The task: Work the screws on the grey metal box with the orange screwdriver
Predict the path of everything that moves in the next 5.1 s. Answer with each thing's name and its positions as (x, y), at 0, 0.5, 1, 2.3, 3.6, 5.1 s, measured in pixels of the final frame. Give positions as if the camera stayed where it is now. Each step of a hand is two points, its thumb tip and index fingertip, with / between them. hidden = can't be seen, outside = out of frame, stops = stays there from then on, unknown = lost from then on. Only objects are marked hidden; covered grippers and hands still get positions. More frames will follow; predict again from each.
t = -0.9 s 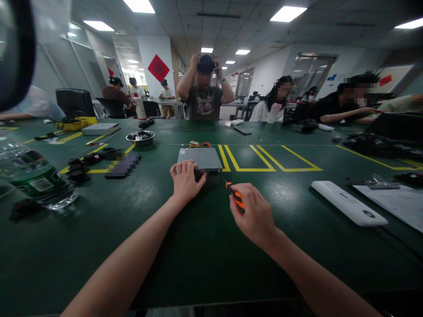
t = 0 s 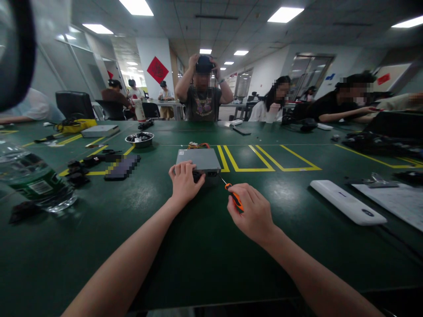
orange and black screwdriver: (233, 195) (224, 197) (218, 197) (219, 189) stops
right hand: (234, 199)/(229, 192) (225, 203)/(219, 198) (217, 204)/(215, 196) (218, 199)/(219, 194) (215, 200)/(214, 196) (221, 200)/(214, 195)

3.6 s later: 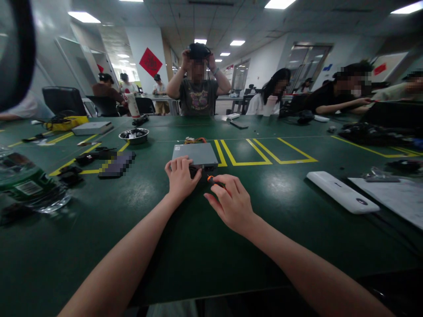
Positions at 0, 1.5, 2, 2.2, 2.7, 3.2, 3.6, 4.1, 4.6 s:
right hand: (213, 195)/(211, 191) (218, 194)/(211, 189) (215, 193)/(213, 189) (216, 194)/(210, 192) (215, 195)/(209, 192) (214, 192)/(211, 191) (217, 191)/(213, 189) (213, 196)/(210, 194) (213, 200)/(205, 198)

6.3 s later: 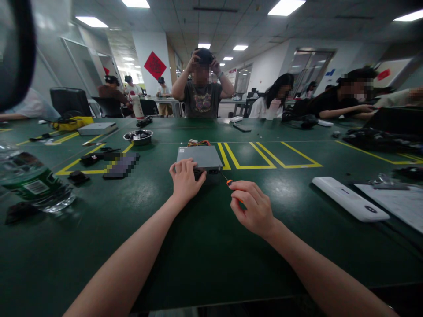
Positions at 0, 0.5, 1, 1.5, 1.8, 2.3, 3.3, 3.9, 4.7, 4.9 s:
right hand: (235, 199)/(231, 198) (234, 199)/(230, 195) (234, 198)/(231, 191) (233, 198)/(232, 191) (237, 192)/(237, 186) (235, 199)/(231, 199) (230, 196)/(233, 192) (233, 195)/(233, 186) (240, 190)/(239, 184) (232, 204)/(229, 203)

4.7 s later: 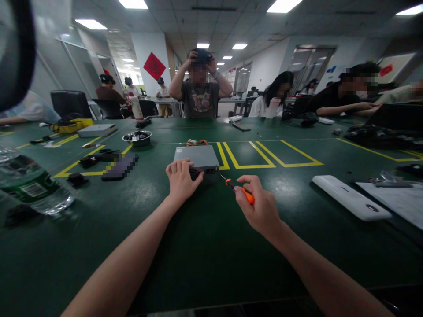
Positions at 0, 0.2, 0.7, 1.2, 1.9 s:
orange and black screwdriver: (236, 188) (229, 196) (235, 189) (232, 191) (232, 193)
right hand: (237, 190)/(236, 184) (229, 205)/(226, 203) (235, 193)/(235, 190) (230, 197)/(228, 190) (229, 198)/(226, 194)

